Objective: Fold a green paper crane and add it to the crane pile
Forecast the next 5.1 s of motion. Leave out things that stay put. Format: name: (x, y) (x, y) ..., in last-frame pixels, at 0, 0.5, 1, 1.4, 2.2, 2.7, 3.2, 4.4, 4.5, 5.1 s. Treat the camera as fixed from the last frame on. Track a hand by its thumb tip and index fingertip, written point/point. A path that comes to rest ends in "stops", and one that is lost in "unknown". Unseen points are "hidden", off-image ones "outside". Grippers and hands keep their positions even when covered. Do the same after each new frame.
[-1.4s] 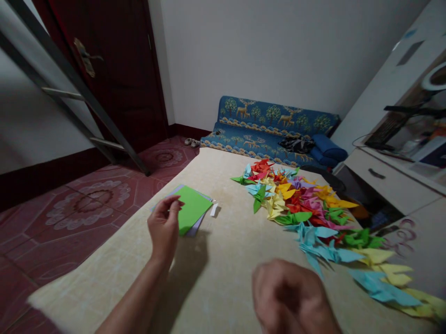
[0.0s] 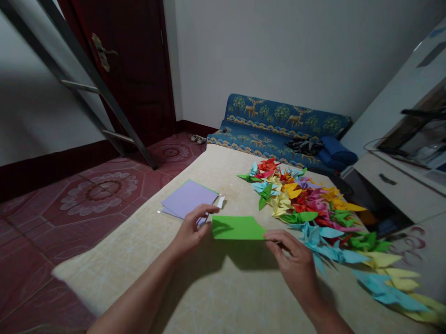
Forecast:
green paper sheet: (237, 228) (259, 278) (251, 240) (247, 238) (245, 178) (284, 236) (263, 244) (256, 261) (256, 259) (257, 255)
left hand: (211, 223)/(217, 210) (242, 280)/(233, 286) (226, 246)/(232, 251) (230, 253)/(235, 256) (223, 230)/(228, 237) (226, 235)/(228, 245) (237, 256)/(244, 244) (235, 258)/(223, 261) (236, 255)/(223, 259) (231, 249)/(224, 260)
right hand: (269, 241)/(266, 241) (279, 299)/(281, 307) (271, 270)/(267, 265) (273, 268)/(263, 261) (266, 198)/(259, 194) (332, 289)/(321, 277) (286, 274)/(277, 268) (277, 275)/(278, 270) (277, 276)/(279, 260) (276, 276)/(271, 266)

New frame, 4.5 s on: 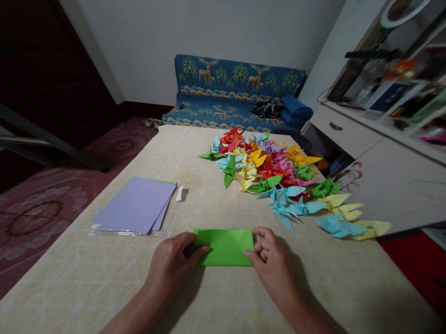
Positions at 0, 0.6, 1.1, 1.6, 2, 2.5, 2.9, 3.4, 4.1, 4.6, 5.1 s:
green paper sheet: (224, 248) (223, 248) (223, 249) (223, 248) (223, 247) (223, 248) (223, 247) (226, 246) (229, 247) (223, 246) (220, 214)
left hand: (205, 247)/(192, 256) (198, 244)/(192, 258) (198, 244)/(191, 258) (197, 243)/(192, 256) (197, 241)/(192, 255) (196, 239)/(192, 251) (199, 240)/(204, 240) (211, 253)/(224, 240) (212, 273)/(212, 235) (208, 273)/(200, 233) (185, 221)/(174, 200)
right hand: (251, 250)/(251, 235) (249, 253)/(244, 244) (249, 251)/(243, 240) (249, 249)/(243, 240) (248, 249)/(244, 238) (248, 249)/(242, 241) (249, 249)/(242, 242) (247, 246)/(239, 244) (197, 273)/(213, 221) (244, 245)/(239, 218) (231, 222)/(234, 224)

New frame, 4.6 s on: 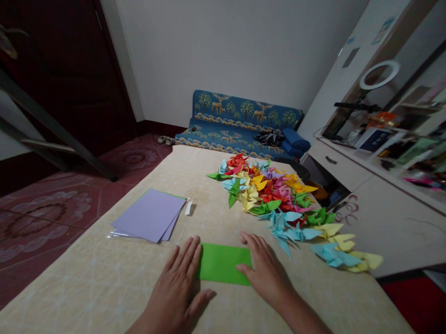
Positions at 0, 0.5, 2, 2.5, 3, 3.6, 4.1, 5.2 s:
green paper sheet: (224, 263) (224, 231) (221, 266) (220, 266) (220, 266) (227, 256) (237, 250) (233, 242)
left hand: (208, 290)/(205, 247) (196, 233)/(186, 213) (222, 230)/(225, 241) (222, 230)/(223, 240) (217, 227)/(219, 238) (218, 229)/(215, 225) (228, 245)/(231, 236) (229, 241)/(231, 242)
right hand: (244, 265)/(240, 237) (234, 239)/(236, 242) (237, 238)/(236, 249) (239, 237)/(236, 248) (231, 250)/(230, 254) (237, 240)/(237, 248) (245, 233)/(244, 232) (243, 242)/(241, 241)

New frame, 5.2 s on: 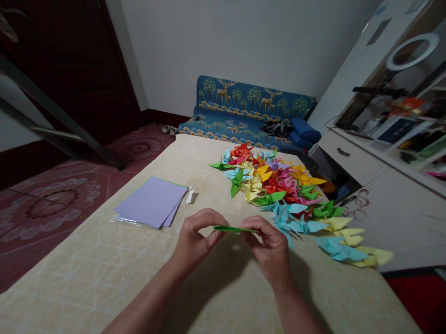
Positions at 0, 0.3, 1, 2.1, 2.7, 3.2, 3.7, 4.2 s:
green paper sheet: (233, 230) (232, 259) (230, 240) (229, 242) (229, 240) (231, 242) (220, 210) (224, 214)
left hand: (229, 230)/(230, 231) (223, 262)/(232, 263) (220, 240)/(216, 248) (218, 236)/(214, 248) (216, 235)/(211, 234) (221, 241)/(212, 245) (223, 223)/(217, 230) (226, 228)/(218, 236)
right hand: (243, 231)/(241, 230) (247, 257)/(234, 264) (237, 235)/(240, 237) (240, 236)/(236, 233) (236, 233)/(237, 223) (232, 225)/(235, 229) (224, 224)/(227, 213) (229, 226)/(228, 213)

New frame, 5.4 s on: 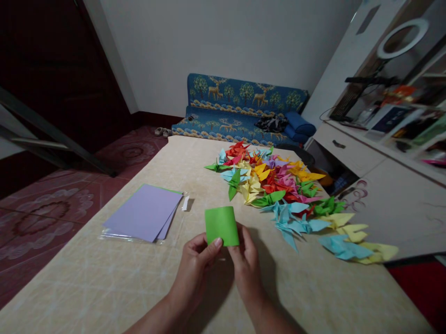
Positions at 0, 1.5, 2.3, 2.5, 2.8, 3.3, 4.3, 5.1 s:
green paper sheet: (222, 226) (222, 239) (228, 235) (229, 234) (229, 231) (224, 236) (230, 251) (229, 251)
left hand: (225, 241)/(221, 250) (210, 232)/(208, 243) (216, 236)/(212, 240) (213, 233)/(210, 242) (209, 234)/(210, 239) (203, 236)/(208, 240) (229, 295)/(231, 250) outside/(247, 287)
right hand: (228, 240)/(228, 225) (229, 237)/(230, 240) (234, 231)/(239, 241) (236, 230)/(240, 240) (233, 233)/(235, 231) (233, 237)/(228, 234) (243, 280)/(230, 268) (208, 307)/(210, 245)

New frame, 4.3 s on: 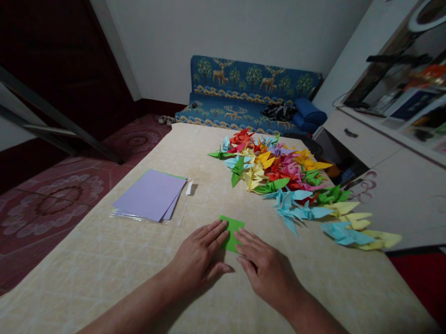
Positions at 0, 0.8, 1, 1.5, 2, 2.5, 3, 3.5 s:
green paper sheet: (231, 233) (230, 232) (226, 234) (229, 233) (228, 233) (219, 233) (219, 235) (216, 230)
left hand: (229, 270)/(232, 232) (242, 327)/(246, 264) (236, 330)/(243, 270) (225, 250)/(227, 231) (215, 230)/(214, 235) (209, 227)/(203, 224) (212, 255)/(225, 252) (212, 245)/(215, 248)
right hand: (243, 258)/(230, 247) (209, 278)/(212, 226) (219, 239)/(220, 206) (254, 224)/(251, 211) (250, 249)/(234, 230) (242, 255)/(223, 253) (238, 258)/(226, 255) (236, 236)/(236, 237)

